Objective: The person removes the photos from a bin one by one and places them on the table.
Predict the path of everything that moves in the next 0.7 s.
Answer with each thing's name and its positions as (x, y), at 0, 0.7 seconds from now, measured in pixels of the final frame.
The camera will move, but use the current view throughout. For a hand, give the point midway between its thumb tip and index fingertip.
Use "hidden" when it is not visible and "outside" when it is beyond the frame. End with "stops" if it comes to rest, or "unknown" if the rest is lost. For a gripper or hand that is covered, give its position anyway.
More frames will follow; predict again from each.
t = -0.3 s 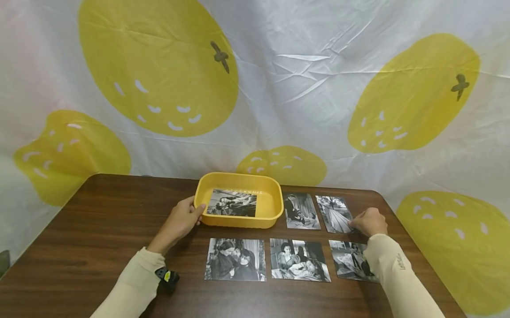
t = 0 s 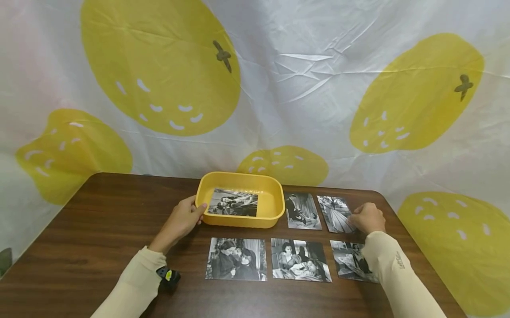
right hand: (348, 214) (291, 175)

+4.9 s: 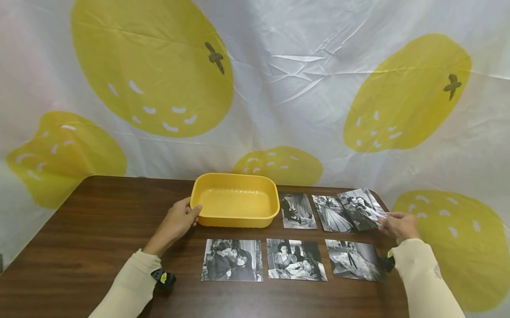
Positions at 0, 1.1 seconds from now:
black-and-white photo of people: (363, 208) (368, 219)
right hand: (375, 216) (381, 229)

